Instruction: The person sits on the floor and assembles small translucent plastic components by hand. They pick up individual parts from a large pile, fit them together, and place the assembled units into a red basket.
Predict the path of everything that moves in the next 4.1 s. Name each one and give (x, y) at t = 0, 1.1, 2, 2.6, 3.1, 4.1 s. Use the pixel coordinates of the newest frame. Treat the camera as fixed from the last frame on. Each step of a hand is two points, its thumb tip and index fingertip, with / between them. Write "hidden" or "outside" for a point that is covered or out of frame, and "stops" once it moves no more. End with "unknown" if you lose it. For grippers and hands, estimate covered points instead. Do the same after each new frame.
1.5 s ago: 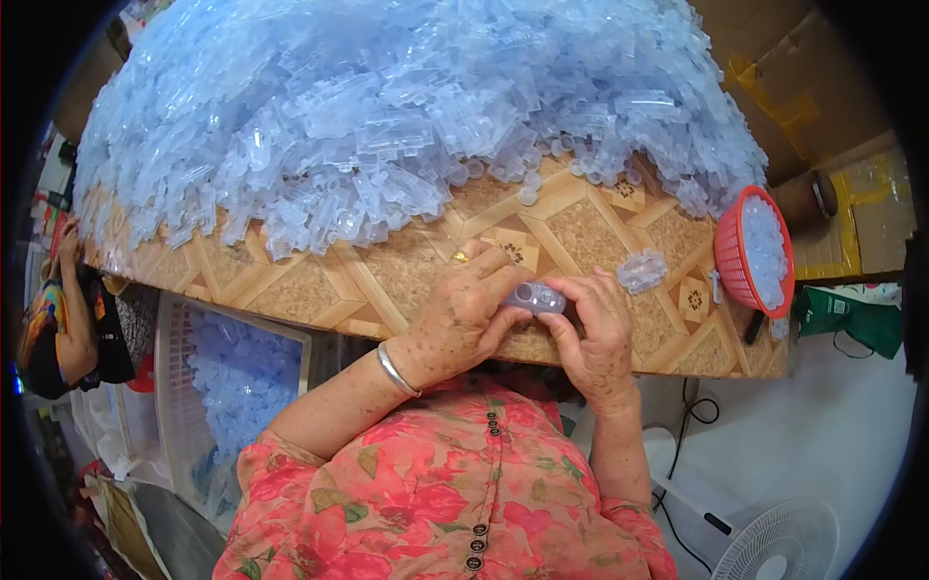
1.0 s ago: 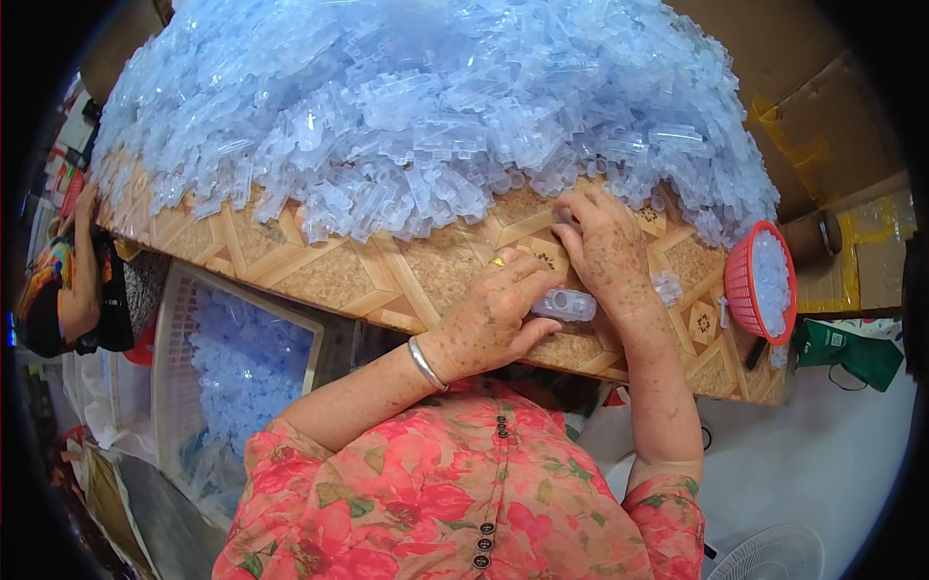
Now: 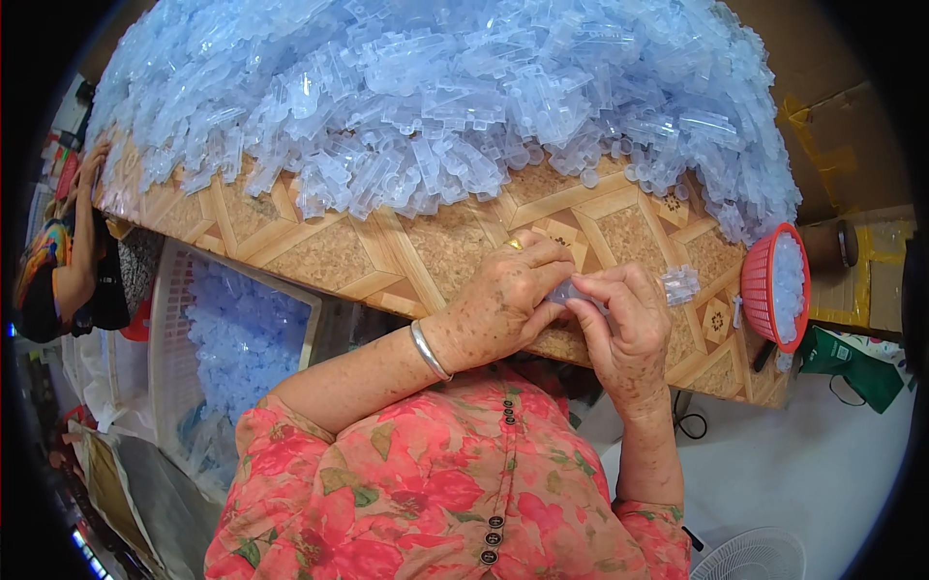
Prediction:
translucent plastic casing with round hole: (568, 293) (588, 296) (580, 299) hidden hidden hidden
translucent plastic half shell: hidden hidden hidden hidden (579, 156) (575, 273)
left hand: (556, 305)/(574, 272) (584, 292)/(602, 282) (561, 289)/(588, 278) (220, 297)/(217, 275) (547, 283)/(562, 257) (546, 295)/(570, 240)
right hand: (574, 304)/(581, 286) (585, 285)/(577, 286) (575, 289)/(573, 277) (560, 280)/(573, 244) (558, 180)/(601, 127) (648, 299)/(694, 267)

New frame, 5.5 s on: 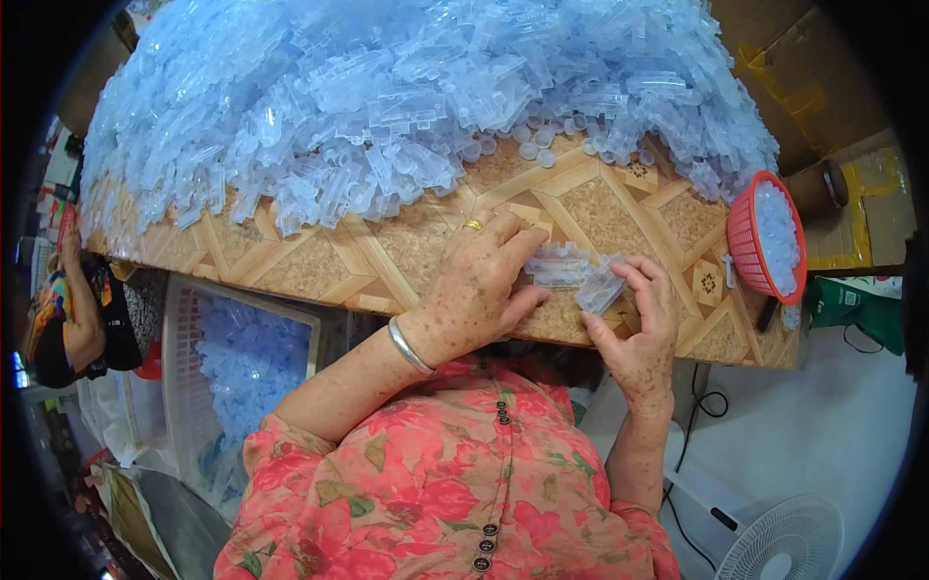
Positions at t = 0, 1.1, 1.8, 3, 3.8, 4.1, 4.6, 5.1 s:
translucent plastic half shell: (557, 267) (563, 257) (565, 262) (566, 236) (544, 231) (566, 258) (540, 223) (573, 264)
translucent plastic half shell: hidden hidden (672, 234) (650, 260) (648, 256) (646, 255) (642, 260) (583, 270)
left hand: (535, 292)/(545, 237) (535, 307)/(573, 266) (535, 290)/(547, 259) (548, 272)/(552, 236) (537, 257)/(534, 193) (538, 258)/(543, 226) (521, 233)/(530, 211) (552, 260)/(574, 228)
right hand: (592, 315)/(616, 267) (646, 277)/(663, 244) (660, 249)/(675, 207) (705, 278)/(638, 223) (662, 282)/(672, 222) (643, 276)/(661, 231) (620, 277)/(654, 231) (567, 298)/(612, 225)

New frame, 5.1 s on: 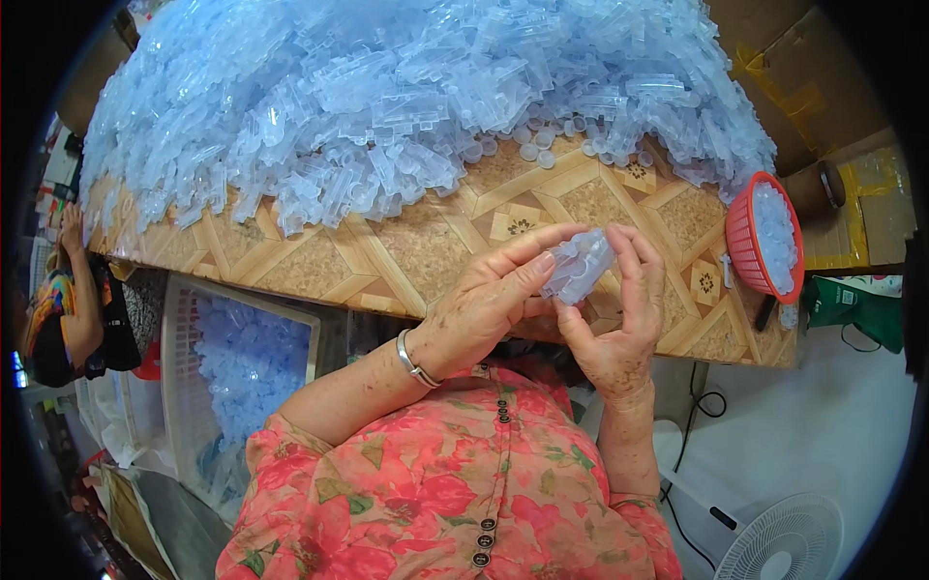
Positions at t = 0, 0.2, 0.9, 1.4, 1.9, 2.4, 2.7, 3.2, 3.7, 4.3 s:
translucent plastic half shell: (573, 264) (582, 268) (588, 281) (584, 282) (579, 284) (536, 244) (548, 261) stops
translucent plastic half shell: (584, 270) (589, 273) (593, 284) (589, 285) (582, 287) (539, 246) (551, 262) stops
left hand: (553, 260)/(574, 228) (559, 267)/(581, 228) (567, 285)/(590, 237) (568, 293)/(584, 240) (564, 295)/(586, 230) (526, 270)/(541, 218) (530, 276)/(552, 235) (522, 272)/(539, 238) (531, 278)/(539, 231) (528, 280)/(536, 232)
right hand: (567, 298)/(612, 226) (563, 303)/(620, 227) (560, 310)/(619, 241) (554, 314)/(615, 246) (543, 312)/(613, 248) (553, 278)/(563, 234) (589, 282)/(605, 234) (548, 283)/(560, 250) (546, 160)/(565, 148) (573, 267)/(573, 239)

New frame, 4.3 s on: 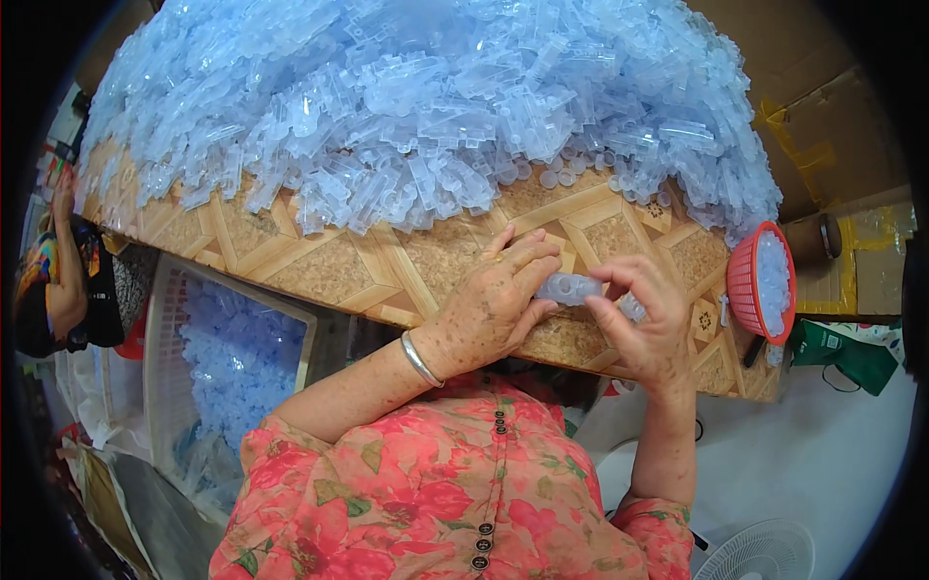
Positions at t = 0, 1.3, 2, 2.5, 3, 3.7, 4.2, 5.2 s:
left hand: (546, 305)/(562, 261) (557, 289)/(559, 251) (571, 286)/(572, 285) (568, 291)/(572, 295) (561, 283)/(571, 282) (385, 336)/(391, 283) (566, 327)/(582, 290) (593, 335)/(609, 307)
right hand: (594, 299)/(597, 273) (565, 292)/(572, 271) (572, 297)/(578, 272) (566, 303)/(581, 292) (569, 286)/(578, 271) (645, 237)/(648, 231) (612, 193)/(622, 168) (714, 212)/(734, 196)

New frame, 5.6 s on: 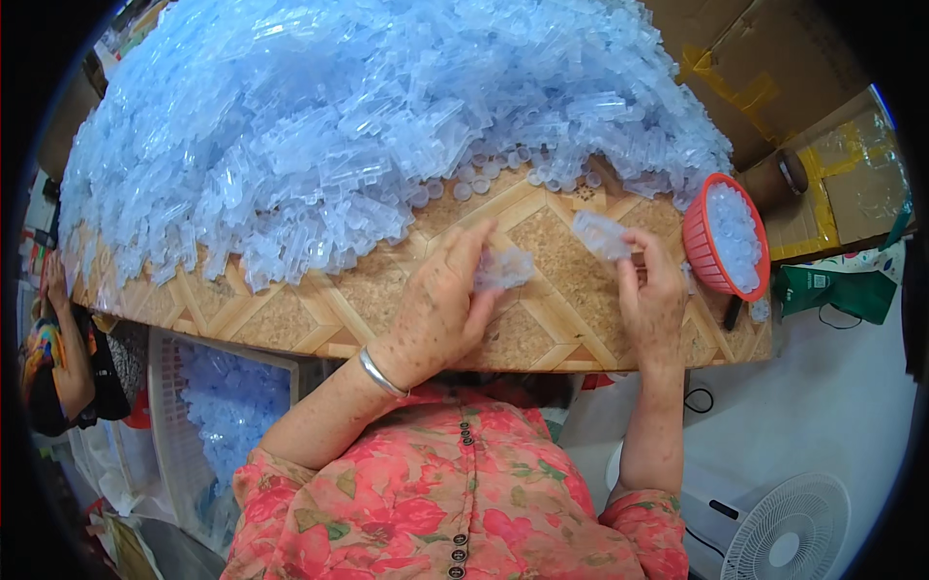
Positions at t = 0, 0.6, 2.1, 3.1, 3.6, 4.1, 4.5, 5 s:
translucent plastic half shell: (504, 268) (525, 281) (535, 283) (531, 290) (548, 323) (559, 339) (585, 327) (599, 310)
translucent plastic half shell: (601, 235) (553, 296) (544, 297) (591, 277) (589, 285) (577, 298) (600, 286) (616, 260)
left hand: (493, 282)/(497, 237) (528, 299)/(532, 260) (512, 274)/(544, 262) (504, 262)/(538, 267) (527, 286)/(549, 312) (546, 301)/(559, 333) (580, 307)/(583, 314) (600, 298)/(598, 241)
right hand: (622, 264)/(625, 242) (569, 299)/(564, 278) (526, 326)/(561, 249) (632, 280)/(579, 264) (631, 284)/(594, 266) (614, 285)/(584, 270) (629, 282)/(614, 266) (639, 253)/(637, 242)

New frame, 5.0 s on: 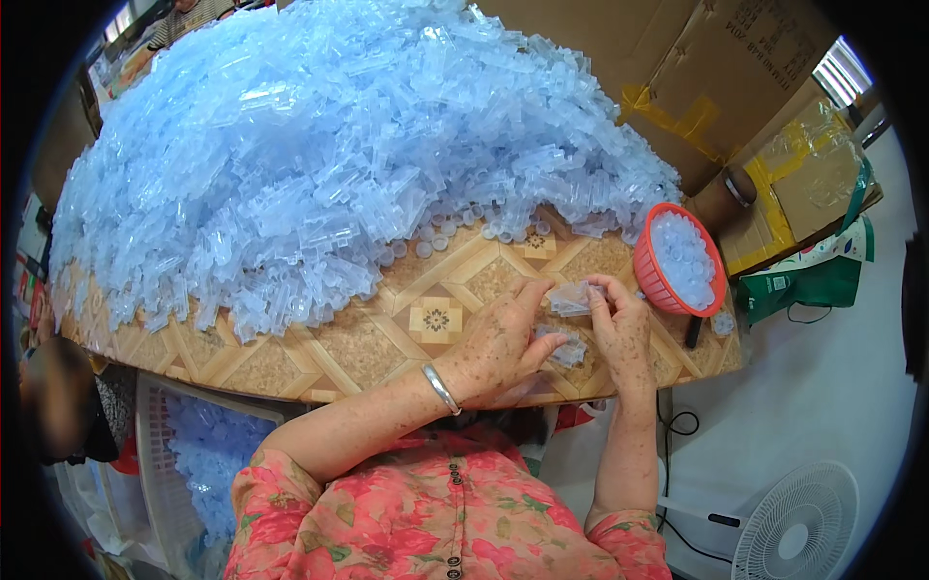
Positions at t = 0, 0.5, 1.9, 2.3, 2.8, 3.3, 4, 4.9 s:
translucent plastic half shell: (569, 299) (541, 281) (516, 263) (519, 269) (526, 274) (539, 282) (541, 284) (532, 286)
translucent plastic half shell: hidden hidden (563, 281) (561, 300) (542, 307) (594, 305) (599, 302) (598, 283)
left hand: (555, 334)/(549, 284) (543, 293)/(548, 284) (530, 277)/(531, 248) (532, 287)/(536, 256) (541, 296)/(546, 251) (518, 259)/(553, 255) (521, 263)/(553, 264) (520, 270)/(542, 274)
right hand: (591, 290)/(589, 280) (602, 185)/(618, 159) (571, 306)/(576, 290) (568, 331)/(594, 290) (524, 345)/(554, 309) (608, 339)/(591, 275) (601, 338)/(603, 266) (619, 284)/(606, 264)

